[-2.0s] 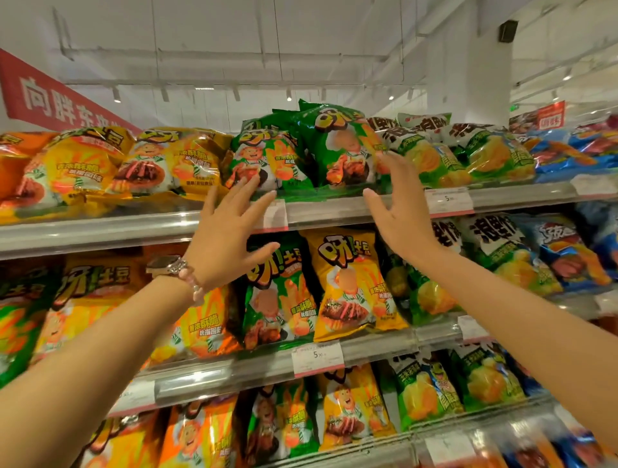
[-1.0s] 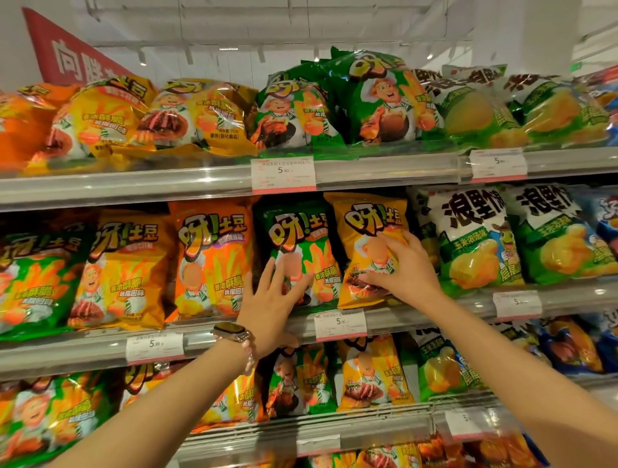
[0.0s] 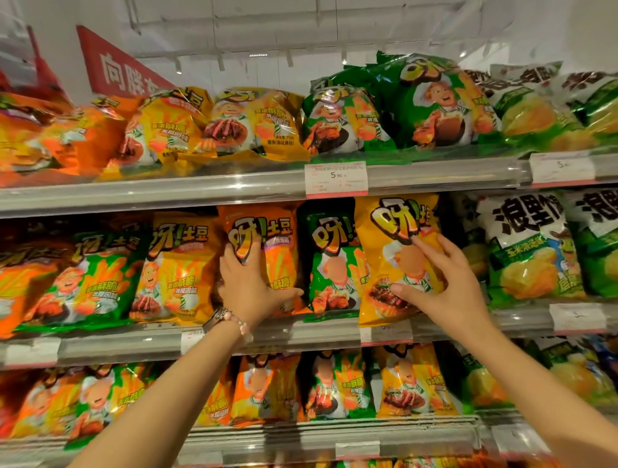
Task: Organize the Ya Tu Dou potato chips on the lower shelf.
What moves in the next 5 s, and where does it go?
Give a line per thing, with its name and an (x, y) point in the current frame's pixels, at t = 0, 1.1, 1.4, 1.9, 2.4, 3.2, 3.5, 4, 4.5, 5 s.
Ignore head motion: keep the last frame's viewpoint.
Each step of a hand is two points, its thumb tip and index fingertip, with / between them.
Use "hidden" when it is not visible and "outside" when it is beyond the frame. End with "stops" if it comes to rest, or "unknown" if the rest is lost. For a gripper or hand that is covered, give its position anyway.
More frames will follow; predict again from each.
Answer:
yellow Ya Tu Dou chip bag: (399, 257) (265, 261) (254, 260) (249, 263) stops
orange Ya Tu Dou chip bag: (263, 259) (138, 279) (118, 278) (135, 279) (206, 280) (333, 276) (301, 279) (238, 275) (189, 278) (151, 273)
green Ya Tu Dou chip bag: (95, 275) (95, 275) (95, 275) (95, 275) (95, 275) (95, 275) (95, 275) (118, 273) (98, 274) (32, 276)
left hand: (301, 289)/(255, 235) (194, 304)/(153, 243) (173, 302)/(130, 242) (189, 309)/(149, 243) (251, 324)/(203, 244) (262, 298)/(253, 271) (163, 280)/(141, 253) (121, 295)/(81, 256) (69, 292)/(46, 250) outside
right hand: (390, 288)/(411, 233) (248, 286)/(269, 233) (232, 284)/(252, 239) (225, 273)/(254, 238) (204, 286)/(271, 231) (336, 271)/(371, 223) (306, 272)/(335, 222) (233, 268)/(273, 219) (170, 274)/(207, 226) (116, 268)/(166, 223)

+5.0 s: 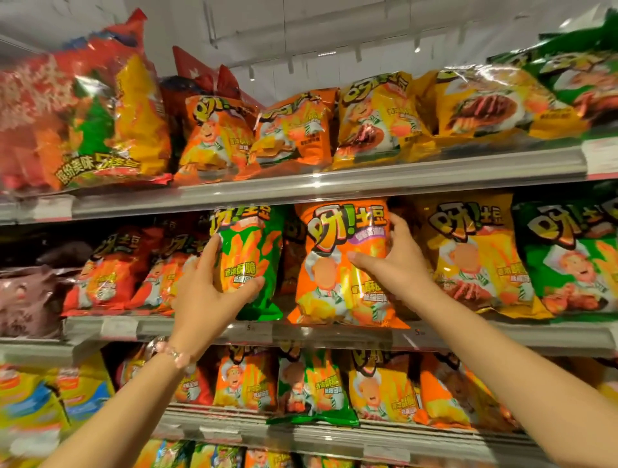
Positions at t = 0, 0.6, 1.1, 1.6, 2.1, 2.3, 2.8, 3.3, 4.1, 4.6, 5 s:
orange Ya Tu Dou chip bag: (346, 262) (295, 258) (308, 263) (294, 260) stops
green Ya Tu Dou chip bag: (247, 261) (221, 269) (247, 278) (312, 282) (436, 275) (511, 274) outside outside outside outside outside
left hand: (261, 280)/(220, 233) (236, 292)/(190, 246) (267, 308)/(217, 253) (337, 326)/(281, 255) (364, 287)/(367, 275) (431, 311)/(424, 279) (571, 338)/(565, 252) (583, 337)/(600, 251) (579, 342)/(596, 251) (575, 342)/(589, 256) (577, 332)/(598, 257)
right hand: (345, 255)/(381, 211) (287, 253)/(325, 225) (296, 250)/(312, 232) (301, 287)/(352, 235) (443, 279)/(472, 227) (520, 277)/(544, 226) outside outside outside outside outside

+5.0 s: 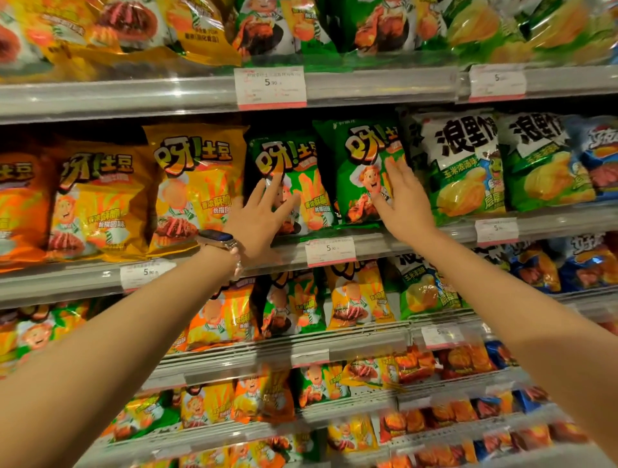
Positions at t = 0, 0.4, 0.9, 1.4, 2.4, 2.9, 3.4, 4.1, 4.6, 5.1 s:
yellow Ya Tu Dou chip bag: (357, 294) (357, 294) (357, 294) (353, 294) (346, 297) (319, 312) (325, 313) (263, 315) (227, 310) (218, 313)
orange Ya Tu Dou chip bag: (222, 314) (222, 314) (222, 314) (222, 314) (222, 314) (227, 310) (231, 308) (170, 335) (136, 342) (132, 343)
left hand: (284, 252)/(296, 187) (288, 340)/(299, 302) (262, 343)/(297, 305) (266, 339)/(296, 305) (283, 347)/(285, 304) (248, 323)/(200, 307) (246, 314)/(208, 301) (175, 360)/(138, 313) (133, 371)/(102, 321) (132, 371)/(103, 322)
right hand: (373, 191)/(388, 159) (363, 260)/(358, 239) (344, 301)/(363, 273) (343, 306)/(380, 277) (338, 288)/(355, 278) (312, 313)/(334, 293) (316, 321)/(341, 301) (255, 313)/(285, 289) (210, 307)/(260, 284) (209, 300)/(244, 279)

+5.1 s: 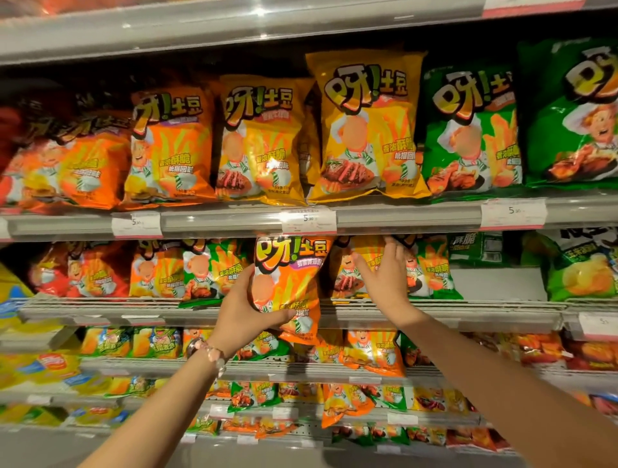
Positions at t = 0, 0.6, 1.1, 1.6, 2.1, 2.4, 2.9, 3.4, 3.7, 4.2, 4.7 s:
orange Ya Tu Dou chip bag: (288, 286) (279, 282) (296, 282) (299, 280) (258, 280) (228, 273) (215, 267) (225, 268) stops
green Ya Tu Dou chip bag: (212, 270) (212, 270) (227, 269) (222, 271) (169, 284) (133, 296) (129, 311) (161, 306) (206, 310) (318, 306) (444, 299)
left hand: (293, 312)/(258, 262) (285, 311)/(241, 258) (233, 286)/(191, 244) (225, 285)/(185, 245) (171, 310)/(137, 256) (134, 333)/(95, 276) (127, 358)/(89, 297) (164, 358)/(123, 294) (206, 368)/(166, 297) (284, 329)/(270, 281) (384, 323)/(385, 262)
right hand: (352, 253)/(383, 235) (272, 287)/(313, 249) (295, 283)/(323, 247) (297, 281)/(331, 245) (254, 277)/(290, 236) (226, 266)/(260, 239) (215, 262)/(240, 247) (162, 300)/(209, 265) (188, 325)/(241, 276) (315, 315)/(343, 284) (452, 317)/(474, 277)

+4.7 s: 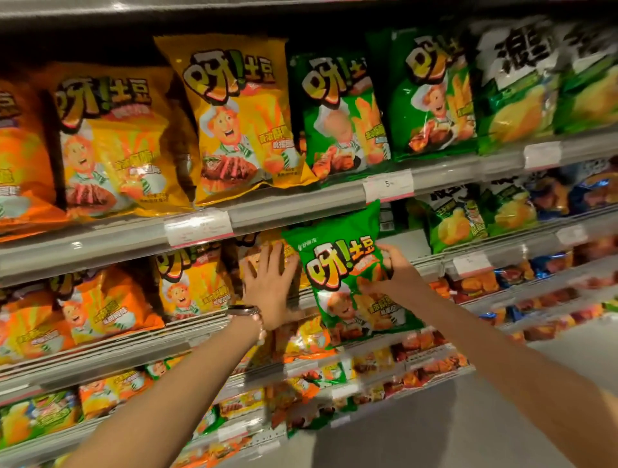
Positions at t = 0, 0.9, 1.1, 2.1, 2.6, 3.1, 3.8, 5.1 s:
green Ya Tu Dou chip bag: (350, 275) (396, 231) (394, 229) (391, 232) (387, 230) (384, 227) (380, 247) hidden
left hand: (303, 312)/(294, 252) (277, 297)/(294, 244) (277, 298)/(294, 243) (282, 286)/(297, 244) (277, 288)/(297, 246) (282, 297)/(292, 252) (278, 402)/(277, 358) (199, 373)/(165, 357)
right hand: (358, 290)/(370, 249) (398, 219)/(402, 205) (399, 218)/(401, 206) (375, 235)/(403, 213) (370, 249)/(393, 225) (372, 256)/(387, 228) (334, 347)/(330, 329) (301, 360)/(317, 326)

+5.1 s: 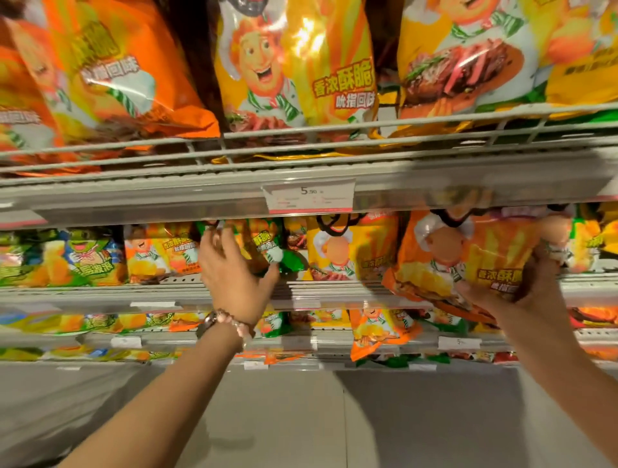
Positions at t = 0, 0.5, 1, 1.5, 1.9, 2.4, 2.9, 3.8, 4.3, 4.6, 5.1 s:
orange Ya Tu Dou chip bag: (464, 262) (451, 266) (402, 282) (296, 282) (250, 257) (245, 244) (252, 247) (232, 249) stops
green Ya Tu Dou chip bag: (256, 246) (252, 246) (222, 260) (105, 306) (65, 333) (68, 340) (73, 314) (258, 300) (404, 302) (482, 300) (533, 279)
left hand: (273, 263)/(228, 228) (285, 249)/(213, 223) (250, 275)/(184, 219) (153, 362)/(82, 300) (101, 398)/(45, 328) (103, 407)/(51, 335) (118, 376)/(50, 317) (278, 374)/(225, 292) (429, 393)/(359, 292) (450, 373)/(396, 269) (353, 290)/(388, 216)
right hand: (456, 287)/(498, 235) (441, 308)/(492, 249) (397, 342)/(441, 267) (284, 341)/(331, 262) (235, 277)/(275, 229) (235, 253)/(261, 234) (245, 263)/(267, 239) (248, 321)/(291, 272) (385, 315)/(430, 283) (475, 305)/(502, 272) (529, 269)/(549, 235)

